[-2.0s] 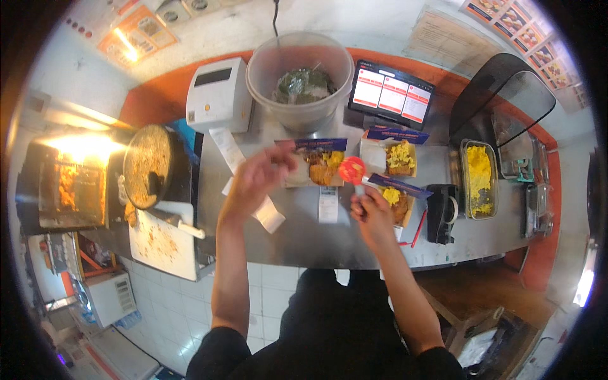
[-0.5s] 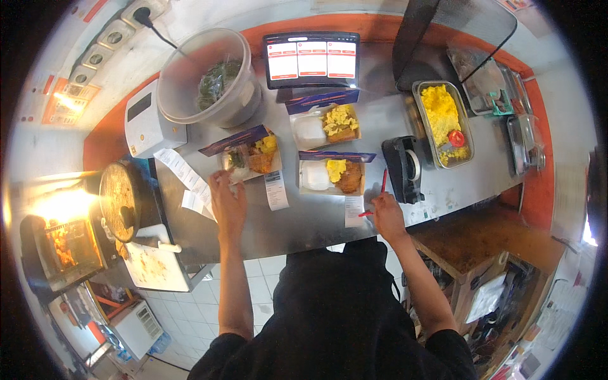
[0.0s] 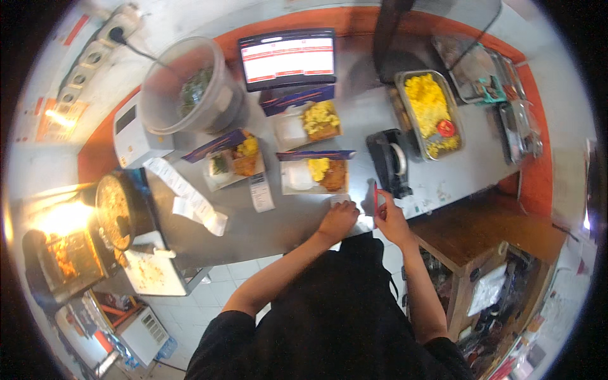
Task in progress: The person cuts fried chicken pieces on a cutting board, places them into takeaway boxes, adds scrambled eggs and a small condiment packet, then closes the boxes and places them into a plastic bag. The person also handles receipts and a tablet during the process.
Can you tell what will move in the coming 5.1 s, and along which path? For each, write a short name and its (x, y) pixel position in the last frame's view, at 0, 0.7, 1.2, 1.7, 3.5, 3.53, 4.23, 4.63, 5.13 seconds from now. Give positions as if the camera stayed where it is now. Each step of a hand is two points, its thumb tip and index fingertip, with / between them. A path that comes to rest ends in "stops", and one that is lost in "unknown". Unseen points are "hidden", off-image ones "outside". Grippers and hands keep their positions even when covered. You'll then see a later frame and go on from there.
red pen: (376, 201) (410, 200) (399, 212) (375, 224) (364, 204) stops
red pen cap: (356, 211) (363, 211) (371, 223) hidden hidden hidden hidden hidden hidden
left hand: (352, 221)/(355, 215) (362, 216)/(365, 207) (367, 229)/(370, 220) (332, 237)/(336, 225) (293, 160)/(265, 143) (289, 164)/(264, 147) (277, 182)/(279, 177) (296, 187)/(289, 177) (301, 190)/(285, 169)
right hand: (377, 215)/(378, 191) (397, 205)/(400, 199) (377, 222)/(378, 212) (372, 227)/(372, 214) (338, 160)/(357, 132) (340, 164)/(357, 134) (356, 188)/(350, 174) (352, 196)/(350, 178) (345, 193)/(354, 167)

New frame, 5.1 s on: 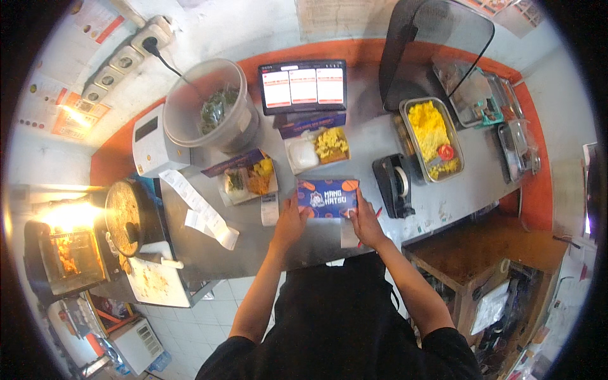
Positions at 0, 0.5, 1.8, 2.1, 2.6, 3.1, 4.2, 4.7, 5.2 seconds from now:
blue takeaway box with rice, egg and chicken: (315, 145) (314, 141) (327, 145) (326, 146) (322, 145) (323, 151) (336, 193) (319, 207) (326, 209)
left hand: (309, 210)/(295, 190) (304, 135)/(264, 127) (292, 164)/(285, 151) (331, 164)/(327, 158) (281, 150)/(290, 145) (305, 166)/(293, 154) (332, 210)/(308, 176) (311, 219)/(285, 193) (310, 216)/(293, 195)
right hand: (351, 214)/(359, 189) (324, 126)/(346, 107) (365, 147)/(357, 128) (364, 153)/(357, 132) (366, 160)/(357, 141) (353, 168)/(353, 147) (367, 206)/(371, 170) (407, 207)/(405, 206) (401, 220)/(404, 220)

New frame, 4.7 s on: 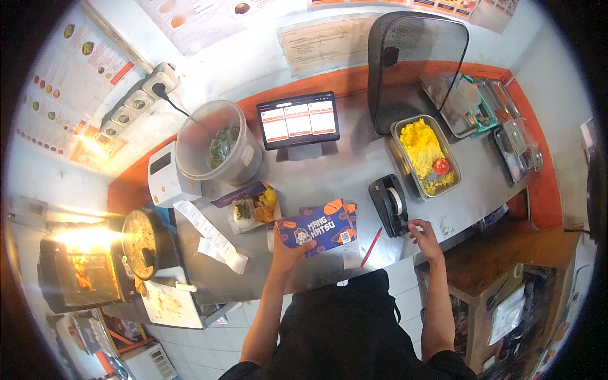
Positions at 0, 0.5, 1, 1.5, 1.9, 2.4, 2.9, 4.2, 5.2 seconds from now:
blue takeaway box with rice, egg and chicken: (348, 215) (348, 215) (348, 215) (348, 215) (348, 215) (331, 223) (326, 224) (325, 213) (321, 183)
blue takeaway box with rice, egg and chicken: (316, 229) (323, 232) (332, 220) (329, 222) (316, 192) (323, 178) (323, 178) (323, 178) hidden
left hand: (313, 242)/(289, 219) (311, 239)/(296, 221) (310, 224)/(313, 214) (317, 234)/(305, 217) (316, 205)/(284, 187) (317, 204)/(295, 189) (315, 226)/(302, 221) (299, 219)/(302, 211) (317, 191)/(286, 175)
right hand: (409, 226)/(408, 225) (405, 239)/(408, 238) (337, 242)/(339, 239) (352, 232)/(353, 222) (357, 237)/(361, 230) (349, 239)/(359, 220) (349, 227)/(356, 204) (397, 244)/(399, 244) (354, 250)/(360, 244)

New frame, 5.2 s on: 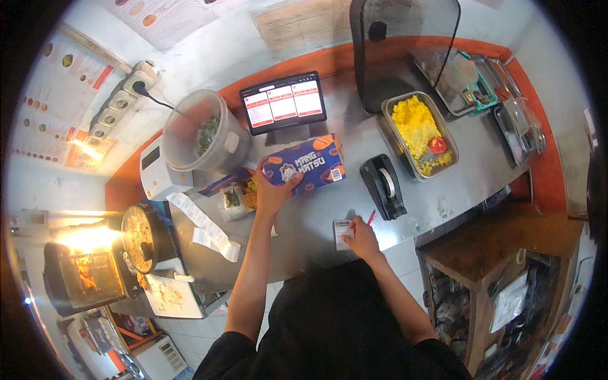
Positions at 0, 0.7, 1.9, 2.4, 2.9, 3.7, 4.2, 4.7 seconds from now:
short white receipt: (343, 235) (309, 157) (311, 160) stops
left hand: (301, 175)/(270, 160) (306, 168)/(294, 142) (316, 174)/(313, 152) (317, 176)/(312, 152) (316, 176)/(311, 153) (312, 179)/(309, 151) (307, 186)/(301, 166) (231, 187)/(208, 185)
right hand: (346, 234)/(352, 228) (320, 164)/(316, 146) (405, 233)/(409, 234) (323, 163)/(334, 161) (399, 213)/(403, 215) (342, 184)/(346, 182) (315, 179)/(325, 174) (245, 178)/(255, 148)

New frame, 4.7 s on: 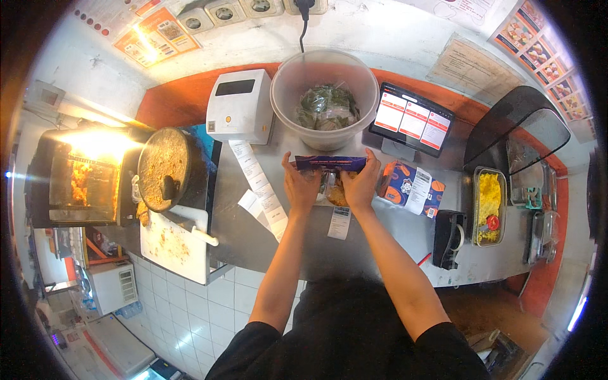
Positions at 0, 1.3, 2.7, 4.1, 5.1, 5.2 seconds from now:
red pen: (424, 259) (354, 240) (349, 234) stops
blue takeaway box with chicken and greens: (330, 180) (331, 187) (333, 179) (330, 203) stops
left hand: (320, 170)/(293, 154) (335, 243)/(335, 221) (313, 173)/(282, 147) (295, 204)/(296, 182) (331, 194)/(337, 191) (333, 200)/(332, 195)
right hand: (341, 169)/(370, 147) (349, 239)/(348, 236) (349, 173)/(371, 148) (357, 203)/(361, 184) (366, 207)/(372, 195) (368, 201)/(373, 198)

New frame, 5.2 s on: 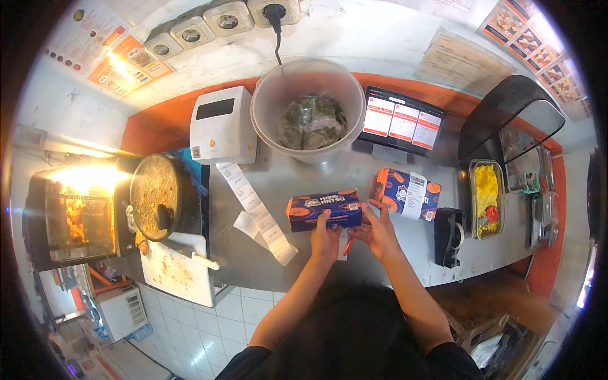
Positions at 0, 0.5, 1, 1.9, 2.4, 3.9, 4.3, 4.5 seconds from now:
blue takeaway box with chicken and greens: (324, 211) (322, 208) (325, 212) (321, 206) (314, 201) (339, 216) (320, 236) (310, 246)
left hand: (328, 210)/(327, 205) (278, 211)/(289, 211) (300, 227)/(289, 215) (312, 217)/(286, 194) (310, 214)/(280, 186) (327, 246)/(312, 225) (304, 264)/(300, 244) (295, 273)/(283, 253)
right hand: (364, 208)/(369, 203) (360, 199)/(357, 195) (348, 212)/(361, 198) (341, 194)/(348, 181) (340, 182)/(341, 161) (373, 278)/(375, 275) (338, 273)/(336, 261) (329, 251)/(334, 240)

